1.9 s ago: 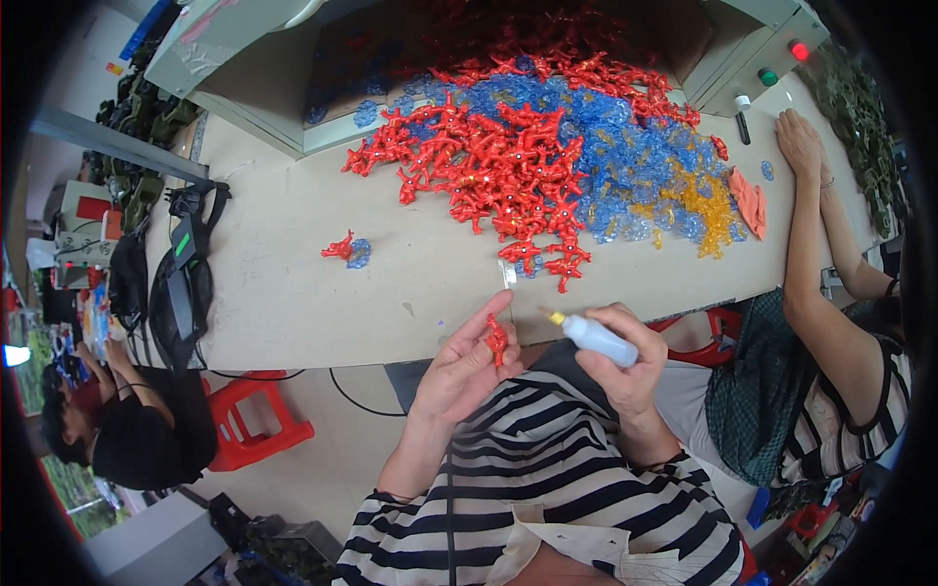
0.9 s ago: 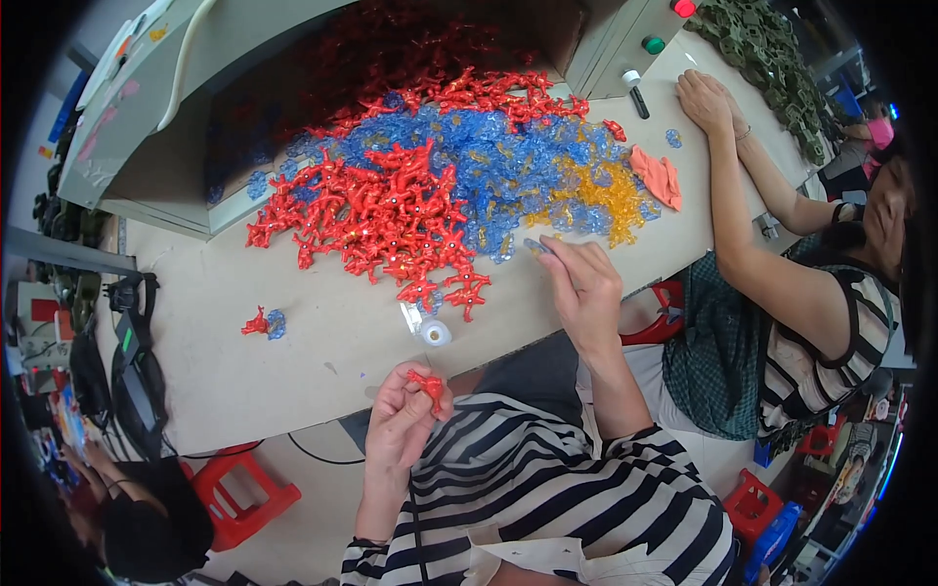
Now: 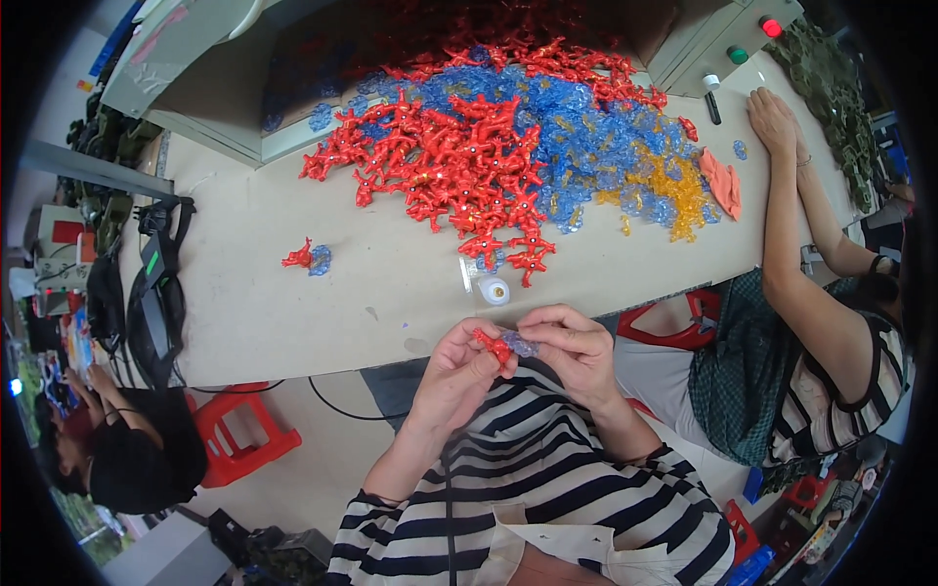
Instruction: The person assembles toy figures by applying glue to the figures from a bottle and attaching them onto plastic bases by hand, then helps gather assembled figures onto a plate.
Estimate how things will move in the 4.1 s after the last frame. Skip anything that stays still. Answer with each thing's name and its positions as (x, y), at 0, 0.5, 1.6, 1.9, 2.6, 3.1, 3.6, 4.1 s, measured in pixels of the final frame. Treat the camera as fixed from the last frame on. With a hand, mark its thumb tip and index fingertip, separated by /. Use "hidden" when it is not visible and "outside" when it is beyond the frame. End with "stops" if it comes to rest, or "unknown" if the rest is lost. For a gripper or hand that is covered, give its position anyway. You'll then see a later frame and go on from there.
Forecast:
red toy figure: (494, 346) (491, 350) (510, 359) (516, 366) (511, 378) (509, 382) (510, 381) (519, 379)
translucent blue plastic base: (520, 344) (528, 349) (532, 367) (537, 373) (530, 394) (527, 404) (522, 402) (532, 399)
left hand: (489, 354)/(494, 331) (493, 360)/(488, 336) (508, 370)/(503, 353) (512, 376)/(506, 361) (512, 389)/(508, 379) (511, 392)/(507, 387) (503, 396)/(494, 386) (514, 384)/(514, 386)
right hand: (532, 347)/(524, 325) (526, 377)/(519, 325) (526, 395)/(524, 356) (530, 384)/(533, 352) (526, 397)/(533, 377) (521, 408)/(533, 386) (514, 415)/(530, 389) (518, 407)/(534, 384)

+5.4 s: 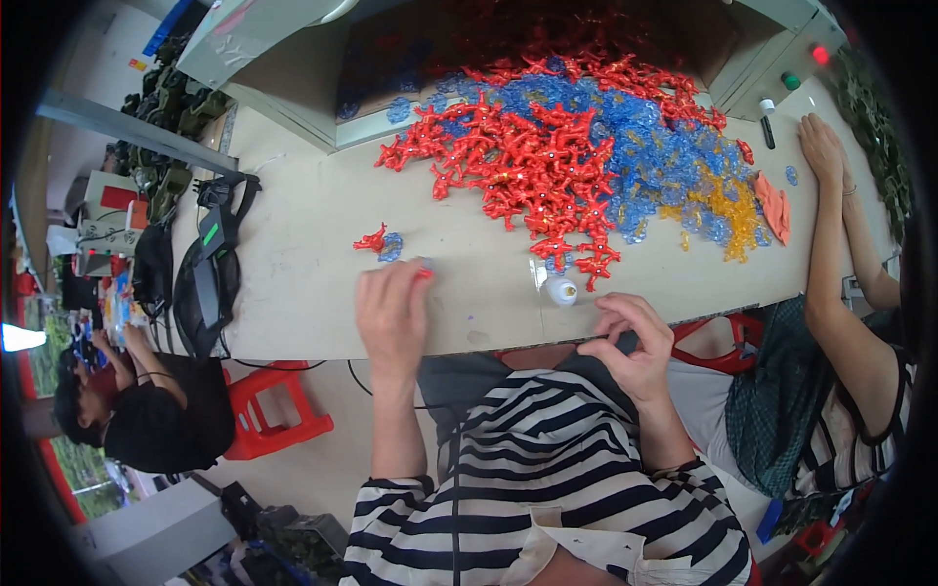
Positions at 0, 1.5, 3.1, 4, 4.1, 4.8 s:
white glue bottle with yellow nozzle: (561, 290) (618, 359) (601, 360) (591, 288) stops
red toy figure: (422, 274) (395, 265) stops
red toy figure: (551, 249) (510, 324) (521, 320) (526, 331) (529, 332) (539, 339)
translucent blue plastic base: hidden hidden (630, 229) (630, 229) (630, 229) (643, 273)
left hand: (425, 286)/(417, 262) (500, 330)/(508, 311) (505, 324)/(523, 303) (513, 340)/(519, 317) (515, 340)/(522, 317) (526, 342)/(534, 323)
right hand: (581, 345)/(600, 299) (593, 365)/(611, 329) (578, 370)/(594, 333) (624, 270)/(636, 247) (629, 259)/(641, 238) (635, 287)/(655, 253)

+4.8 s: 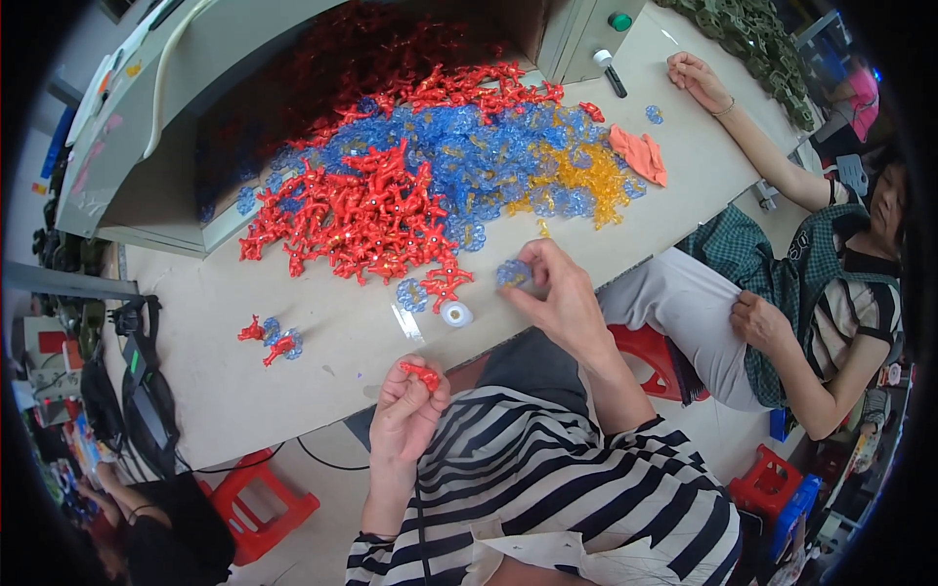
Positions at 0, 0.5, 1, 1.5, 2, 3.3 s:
red toy figure: (424, 377) (467, 372) (453, 388) (467, 396) (470, 392) (461, 419)
translucent blue plastic base: (513, 275) (493, 357) (497, 383) (492, 398) (487, 393) (480, 429)
left hand: (415, 382)/(416, 361) (458, 381)/(465, 357) (451, 394)/(445, 375) (468, 402)/(456, 391) (470, 397)/(461, 393) (466, 427)/(453, 418)
right hand: (512, 290)/(521, 250) (498, 373)/(488, 338) (501, 386)/(486, 357) (500, 394)/(495, 383) (493, 397)/(493, 381) (483, 432)/(485, 412)

